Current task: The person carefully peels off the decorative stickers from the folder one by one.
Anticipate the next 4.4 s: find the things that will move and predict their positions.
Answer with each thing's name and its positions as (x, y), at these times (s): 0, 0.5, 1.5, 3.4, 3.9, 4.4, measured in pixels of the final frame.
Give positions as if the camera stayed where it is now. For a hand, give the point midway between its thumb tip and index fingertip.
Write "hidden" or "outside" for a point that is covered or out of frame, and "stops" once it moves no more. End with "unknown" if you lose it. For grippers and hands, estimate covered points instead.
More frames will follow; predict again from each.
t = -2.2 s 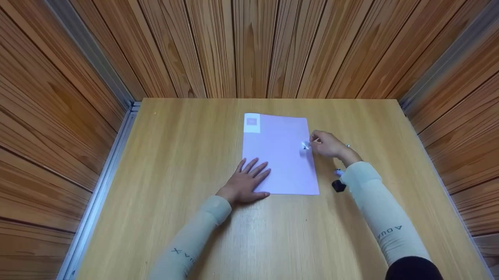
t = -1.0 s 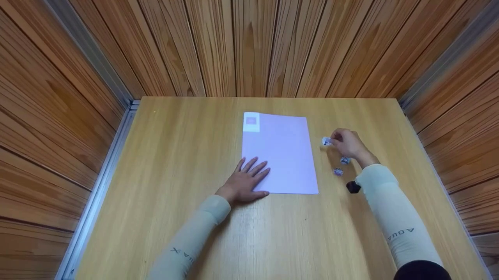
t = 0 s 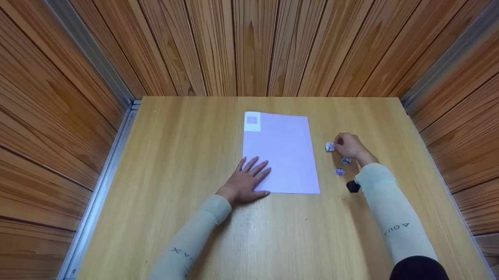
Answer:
right hand: (337, 145) (334, 147) (333, 146) (293, 162) (293, 162) unknown

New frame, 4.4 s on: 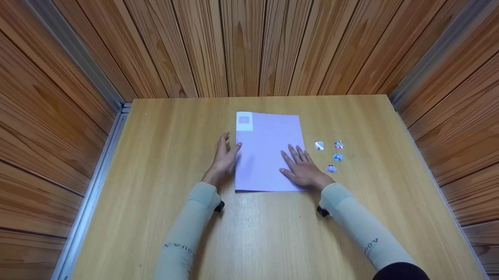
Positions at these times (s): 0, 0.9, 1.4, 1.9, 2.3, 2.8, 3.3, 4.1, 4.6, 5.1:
lilac plastic folder: (270, 152) (270, 152) (270, 152) (270, 153) (271, 153) (274, 150) (276, 149) (279, 153) stops
left hand: (237, 137) (239, 142) (240, 144) (242, 145) (248, 146) (250, 142) (254, 141) (263, 144) (260, 147) (268, 165)

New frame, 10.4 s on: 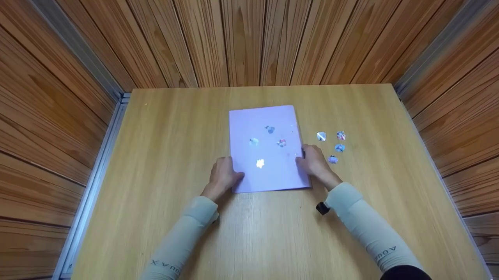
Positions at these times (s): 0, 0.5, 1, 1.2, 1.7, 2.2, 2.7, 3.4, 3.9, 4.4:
left hand: (242, 170) (241, 167) (250, 160) (255, 162) (257, 166) unknown
right hand: (304, 153) (304, 152) (303, 154) (303, 154) (303, 153) (297, 142) (286, 139) (283, 141) stops

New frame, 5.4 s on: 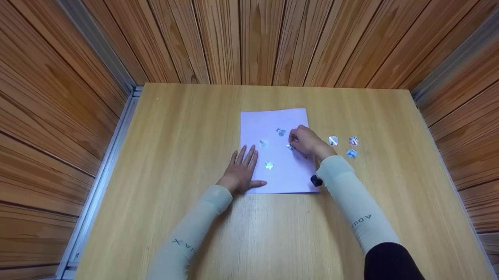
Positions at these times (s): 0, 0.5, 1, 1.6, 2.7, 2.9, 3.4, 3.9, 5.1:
shiny red and pink sticker: (290, 146) (290, 147) (289, 148) (291, 149) (299, 158) (301, 160) (310, 162) (324, 165) (335, 181)
right hand: (294, 143) (294, 144) (294, 145) (295, 145) (303, 153) (305, 156) (314, 157) (328, 161) (340, 179)

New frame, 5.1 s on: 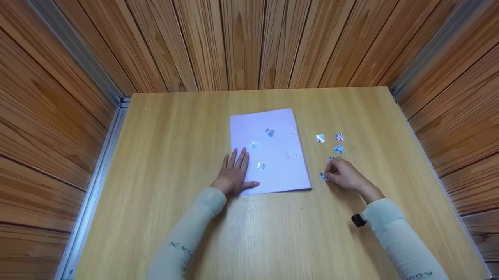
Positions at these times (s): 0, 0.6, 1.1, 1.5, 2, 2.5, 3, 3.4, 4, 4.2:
right hand: (330, 174) (330, 174) (320, 164) (302, 160) (282, 160) (265, 162) stops

